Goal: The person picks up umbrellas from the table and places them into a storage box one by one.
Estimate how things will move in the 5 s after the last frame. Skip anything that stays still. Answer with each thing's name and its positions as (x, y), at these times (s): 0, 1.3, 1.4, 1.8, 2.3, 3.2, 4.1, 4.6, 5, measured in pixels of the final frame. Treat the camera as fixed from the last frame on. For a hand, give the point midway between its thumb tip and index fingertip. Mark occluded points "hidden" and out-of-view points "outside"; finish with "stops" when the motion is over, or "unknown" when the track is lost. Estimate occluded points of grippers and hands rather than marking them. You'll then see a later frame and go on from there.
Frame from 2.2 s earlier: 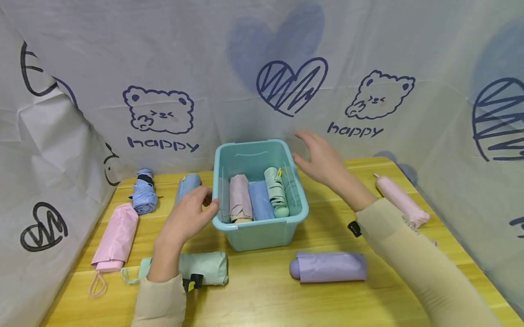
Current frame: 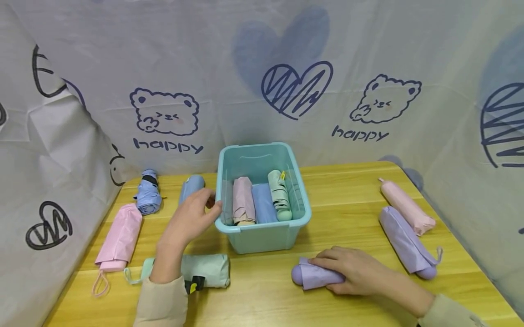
purple folded umbrella: (329, 272) (325, 249) (324, 246) (320, 237) (300, 212) (261, 199) (263, 214) (264, 219) (264, 220)
right hand: (313, 268) (312, 244) (312, 241) (309, 234) (289, 211) (251, 199) (250, 212) (254, 219) (253, 219)

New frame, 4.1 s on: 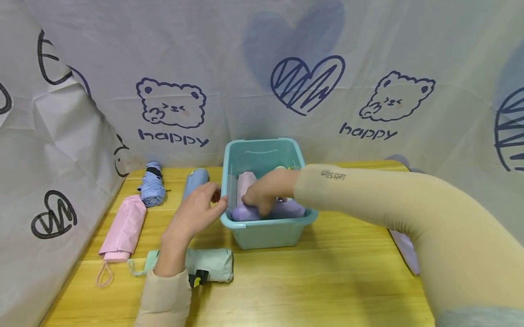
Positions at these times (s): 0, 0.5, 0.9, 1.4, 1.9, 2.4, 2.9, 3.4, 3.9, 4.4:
right hand: (256, 208) (259, 215) (258, 216) (256, 215) (237, 206) (235, 184) (252, 166) (287, 165) (328, 179) (361, 197)

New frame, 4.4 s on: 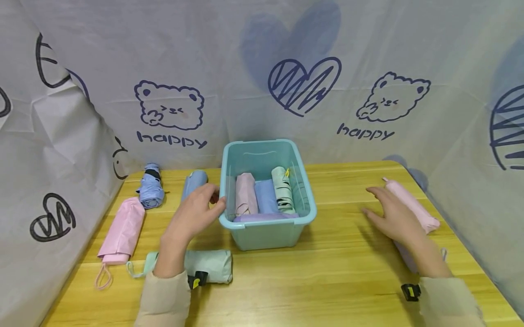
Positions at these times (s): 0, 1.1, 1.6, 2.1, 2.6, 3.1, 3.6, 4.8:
purple folded umbrella with wrist loop: (407, 251) (409, 242) (406, 241) (392, 229) (375, 208) (351, 189) (330, 181) (282, 171)
right hand: (358, 197) (392, 224) (390, 222) (381, 212) (366, 194) (344, 176) (321, 169) (271, 167)

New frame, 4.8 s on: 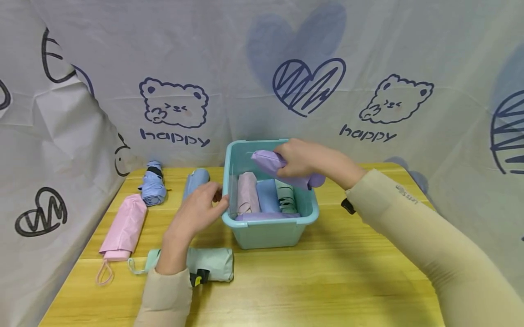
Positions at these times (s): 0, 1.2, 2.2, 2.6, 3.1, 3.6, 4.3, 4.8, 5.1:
purple folded umbrella with wrist loop: (287, 170) (259, 176) (245, 186) stops
right hand: (274, 167) (248, 173) (240, 182) (238, 184) (243, 178) (254, 159) (273, 137) (297, 140) (306, 145)

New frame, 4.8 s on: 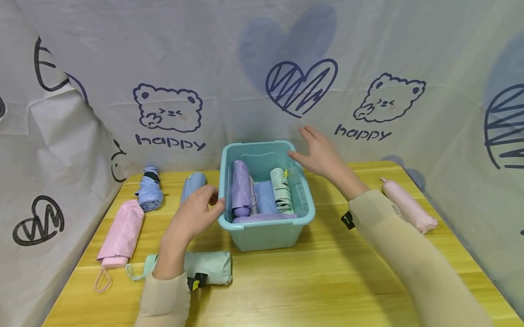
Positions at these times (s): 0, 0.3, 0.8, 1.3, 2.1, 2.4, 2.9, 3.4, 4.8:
slim pale pink folded umbrella: (410, 206) (410, 206) (410, 206) (410, 206) (404, 207) (403, 206) (403, 206) (394, 205) (332, 164)
right hand: (292, 141) (301, 146) (323, 157) (348, 170) (385, 190) (393, 198) (394, 198) (386, 197) (330, 164)

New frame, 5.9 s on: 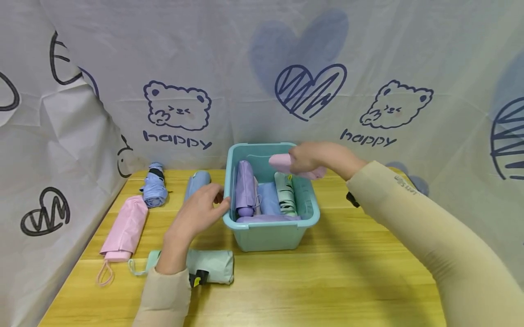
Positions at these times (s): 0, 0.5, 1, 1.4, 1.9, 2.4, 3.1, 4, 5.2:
slim pale pink folded umbrella: (297, 166) (274, 168) (269, 176) (266, 189) (264, 195) stops
right hand: (289, 167) (269, 170) (259, 178) (257, 189) (256, 191) (259, 188) (261, 158) (306, 172) (304, 196)

